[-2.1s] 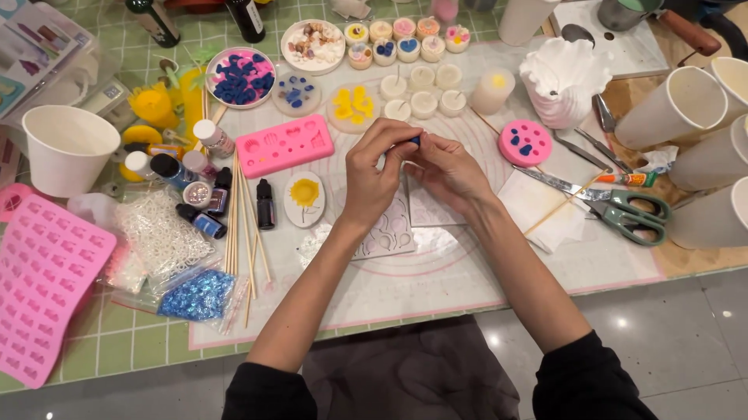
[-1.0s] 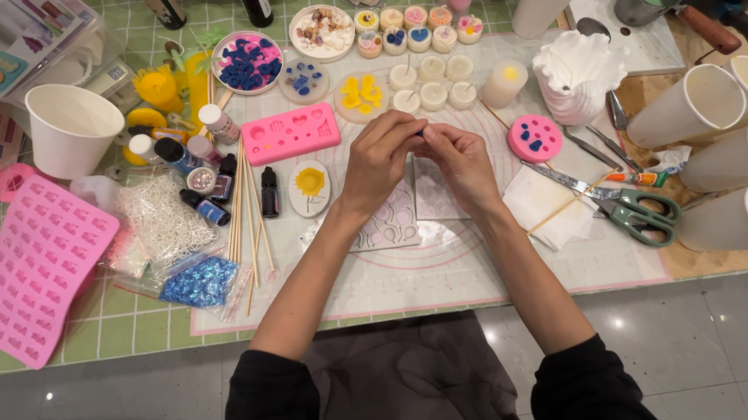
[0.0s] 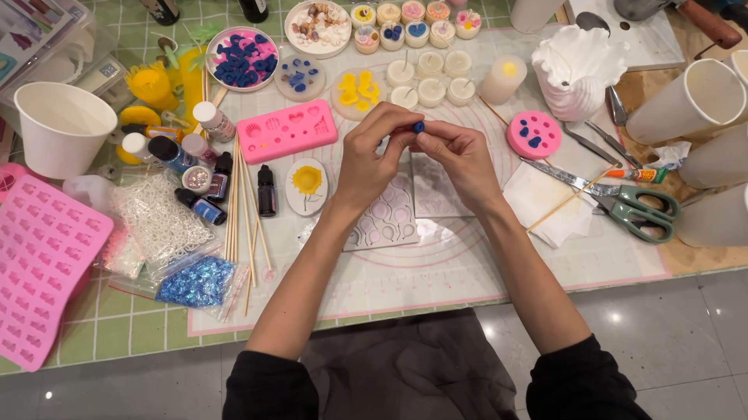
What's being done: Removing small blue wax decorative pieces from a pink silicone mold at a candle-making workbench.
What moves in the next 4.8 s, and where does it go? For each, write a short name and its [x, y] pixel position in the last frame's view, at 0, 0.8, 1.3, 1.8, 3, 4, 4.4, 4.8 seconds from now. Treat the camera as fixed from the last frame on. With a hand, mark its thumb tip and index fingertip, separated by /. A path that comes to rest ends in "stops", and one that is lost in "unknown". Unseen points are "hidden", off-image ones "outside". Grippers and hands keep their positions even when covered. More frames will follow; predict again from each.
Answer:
right hand: [422, 138]/[410, 126] [429, 138]/[418, 125] [429, 137]/[415, 127] [425, 136]/[414, 125] [428, 132]/[410, 130] [435, 126]/[413, 129] stops

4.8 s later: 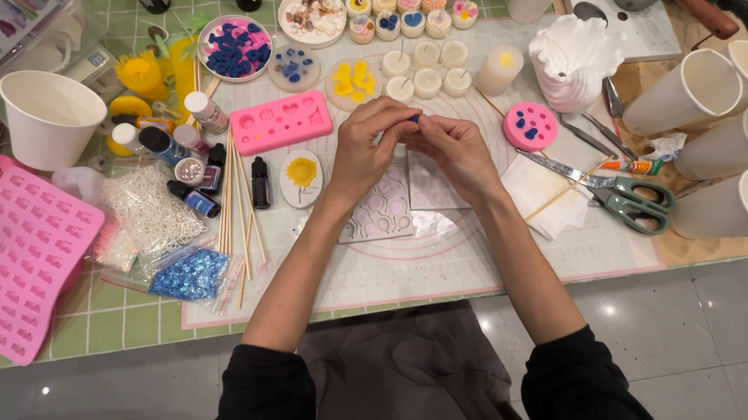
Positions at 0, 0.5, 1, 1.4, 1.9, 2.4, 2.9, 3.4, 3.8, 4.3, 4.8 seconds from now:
round pink silicone mold: [531, 126] [531, 126] [531, 126] [531, 126] [531, 126] [531, 126] [531, 126] [531, 126] [530, 126] [531, 119] [442, 131]
small blue wax piece: [415, 118] [413, 122] [416, 124] [417, 119] [420, 121] [420, 124] [386, 121] [354, 118] [346, 133] [346, 137] [345, 142]
small blue wax piece: [521, 114] [521, 114] [521, 114] [521, 114] [521, 114] [521, 114] [521, 114] [521, 114] [521, 114] [514, 109] [431, 113]
small blue wax piece: [520, 124] [520, 124] [520, 124] [520, 124] [520, 124] [520, 124] [520, 124] [520, 124] [520, 124] [510, 122] [471, 127]
left hand: [411, 125]/[417, 110] [408, 128]/[419, 110] [410, 130]/[428, 107] [411, 126]/[418, 108] [416, 127]/[420, 112] [418, 129]/[422, 114] [415, 132]/[418, 116] [356, 128]/[355, 115] [344, 143]/[347, 126] [363, 121]/[368, 102] [417, 137]/[425, 124]
right hand: [428, 119]/[405, 127] [426, 126]/[407, 123] [430, 122]/[412, 122] [434, 117]/[409, 122] [434, 121]/[408, 125] [430, 123]/[410, 124] [427, 122]/[410, 122] [533, 100]/[537, 83] [538, 135]/[562, 119] [538, 125]/[559, 102] [448, 142]/[442, 123]

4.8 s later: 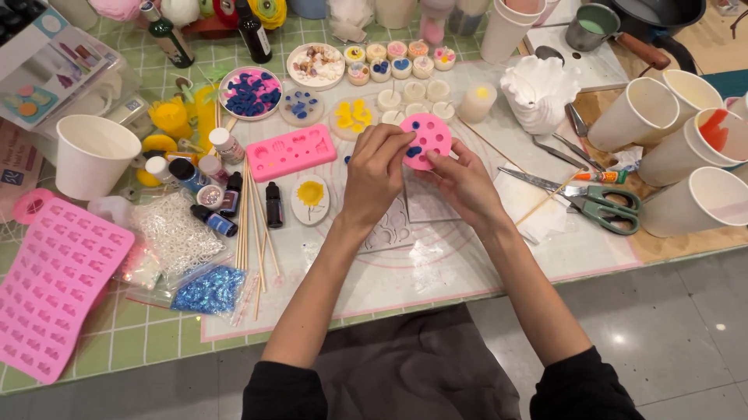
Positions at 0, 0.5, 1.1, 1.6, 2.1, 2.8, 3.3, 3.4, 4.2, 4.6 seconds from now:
round pink silicone mold: [425, 140] [423, 152] [422, 168] [431, 173] [510, 145] [510, 152] stops
small blue wax piece: [415, 125] [417, 136] [409, 152] [416, 157] [397, 136] [387, 132] [390, 141] [393, 145] [400, 143] [400, 145]
small blue wax piece: [450, 140] [410, 143] hidden hidden [496, 142] [502, 145] stops
left hand: [405, 147]/[411, 135] [408, 150]/[411, 129] [411, 157]/[406, 147] [415, 165]/[415, 152] [394, 141]/[397, 129] [373, 136]/[381, 131] [383, 144]/[395, 144] [388, 147]/[399, 148] [391, 144]/[407, 148] [395, 149]/[407, 150]
right hand: [432, 154]/[427, 140] [433, 147]/[421, 137] [427, 162]/[417, 154] [434, 167]/[424, 162] [515, 134]/[516, 126] [390, 143]/[385, 123] [396, 150]/[390, 134] [399, 151]/[393, 138] [403, 151]/[399, 136] [406, 152]/[399, 142]

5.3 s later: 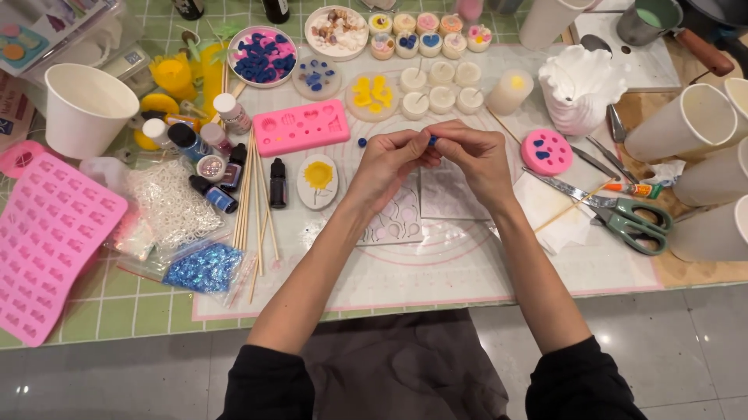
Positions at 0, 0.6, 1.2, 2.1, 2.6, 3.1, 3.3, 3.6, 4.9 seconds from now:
round pink silicone mold: [546, 152] [546, 152] [546, 152] [546, 152] [546, 152] [549, 148] [550, 149] [553, 138] [464, 147]
small blue wax piece: [431, 140] [434, 134] [436, 134] [420, 131] [411, 130] [369, 146] [366, 149] [367, 150] [367, 156]
left hand: [421, 136]/[436, 142] [422, 132]/[436, 143] [425, 134]/[436, 146] [430, 140]/[437, 121] [414, 137]/[412, 125] [368, 158]/[372, 141] [365, 163]/[370, 146] [366, 155]/[370, 140] [445, 140]/[445, 132]
right hand: [439, 144]/[429, 133] [433, 143]/[434, 126] [434, 141]/[437, 130] [442, 133]/[429, 133] [440, 137]/[431, 129] [543, 164]/[575, 146] [535, 162]/[580, 137] [549, 150]/[589, 117] [458, 164]/[455, 141]

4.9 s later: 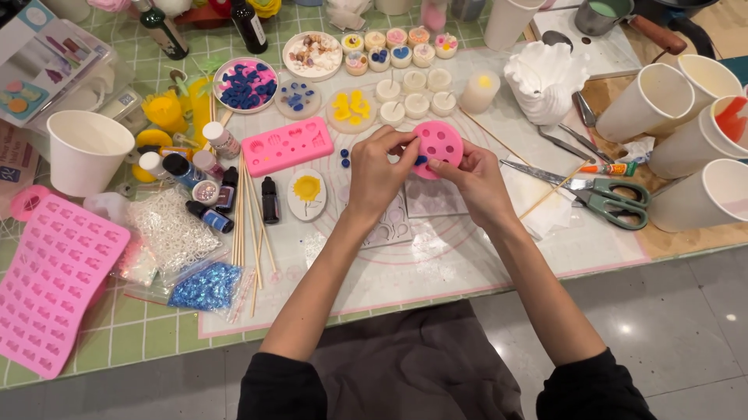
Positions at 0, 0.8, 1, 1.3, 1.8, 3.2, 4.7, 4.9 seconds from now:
round pink silicone mold: [436, 148] [425, 146] [427, 147] [430, 148] [437, 151] [483, 145] [526, 149] [526, 149]
small blue wax piece: hidden hidden hidden hidden hidden [397, 128] [435, 164] [434, 161]
left hand: [416, 143]/[415, 136] [406, 138]/[407, 137] [406, 144]/[406, 142] [407, 145]/[409, 141] [424, 150]/[424, 144] [398, 131]/[400, 105] [435, 171]/[431, 161] [435, 170]/[430, 163]
right hand: [432, 164]/[428, 143] [418, 159]/[426, 135] [420, 160]/[428, 135] [421, 160]/[431, 136] [427, 161]/[445, 140] [478, 157]/[492, 126] [443, 166]/[437, 176] [442, 169]/[436, 175]

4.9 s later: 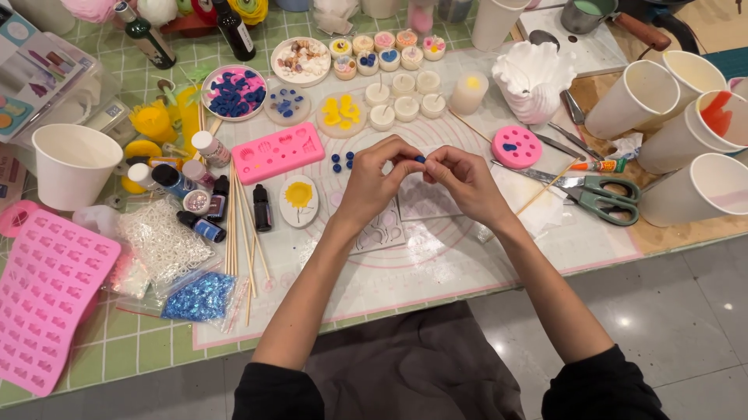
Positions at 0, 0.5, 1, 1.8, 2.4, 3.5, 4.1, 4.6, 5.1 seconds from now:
small blue wax piece: [420, 159] [413, 139] [410, 140] [406, 143] [400, 134] [396, 137] [403, 141] stops
left hand: [422, 168]/[417, 160] [404, 145]/[413, 140] [411, 151]/[416, 152] [396, 145]/[411, 146] [395, 139]/[393, 126] [390, 143]/[391, 125] [400, 146]/[400, 132] [398, 148]/[403, 132] [400, 148]/[399, 137]
right hand: [429, 167]/[424, 173] [547, 118]/[551, 110] outside [417, 157]/[412, 134] [410, 137]/[406, 129] [406, 148]/[400, 133] [415, 145]/[406, 139] [415, 145]/[401, 148] [410, 149]/[397, 150]

